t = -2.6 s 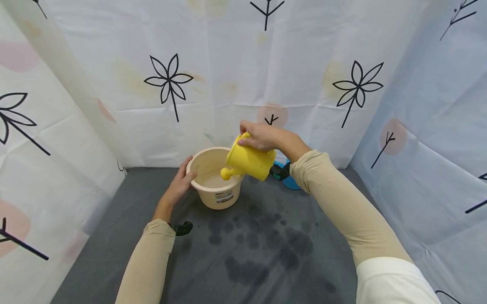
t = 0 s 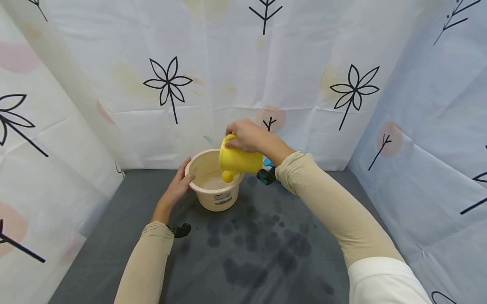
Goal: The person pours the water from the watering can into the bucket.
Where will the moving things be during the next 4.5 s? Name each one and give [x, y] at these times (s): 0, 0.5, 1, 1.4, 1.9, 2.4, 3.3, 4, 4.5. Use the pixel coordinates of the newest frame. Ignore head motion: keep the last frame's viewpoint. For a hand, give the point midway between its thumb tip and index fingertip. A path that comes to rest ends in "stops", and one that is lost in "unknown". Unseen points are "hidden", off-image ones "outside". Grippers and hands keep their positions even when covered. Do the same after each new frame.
yellow watering can: [241, 158] [239, 159] [240, 160] [244, 159] [252, 161] [256, 165] [261, 173] [263, 178] [278, 175]
right hand: [224, 143] [221, 145] [222, 145] [230, 143] [244, 142] [258, 147] [273, 160] [279, 168] [299, 169]

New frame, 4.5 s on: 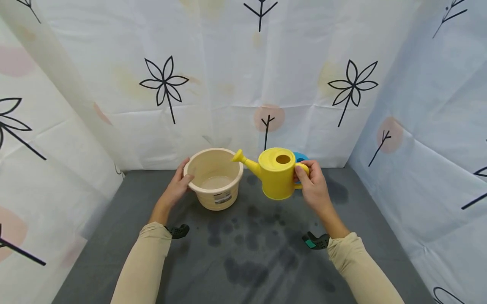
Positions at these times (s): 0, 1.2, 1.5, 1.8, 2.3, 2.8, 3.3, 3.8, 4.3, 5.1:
yellow watering can: [277, 174] [337, 176] [342, 179] [345, 183] [346, 190] [343, 195] [340, 194] stops
right hand: [298, 167] [364, 175] [369, 180] [370, 185] [367, 193] [363, 198] [354, 201] [355, 198] [341, 186] [309, 168]

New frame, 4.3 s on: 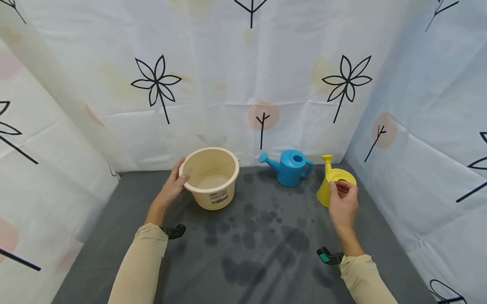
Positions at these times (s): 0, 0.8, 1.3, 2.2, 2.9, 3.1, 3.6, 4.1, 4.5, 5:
blue watering can: [291, 168] [291, 168] [290, 168] [289, 169] [284, 173] [283, 173] [281, 175] [280, 176] [279, 172] [271, 173]
right hand: [337, 183] [304, 165] unknown

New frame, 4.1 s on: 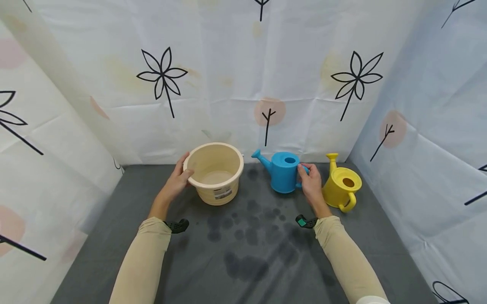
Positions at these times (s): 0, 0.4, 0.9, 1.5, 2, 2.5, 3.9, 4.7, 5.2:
blue watering can: [285, 173] [284, 169] [277, 170] [269, 170] [268, 167] [270, 168] [268, 167] stops
right hand: [299, 165] [300, 162] [294, 159] [285, 158] [282, 156] [282, 154] [276, 150] [274, 148] [271, 146]

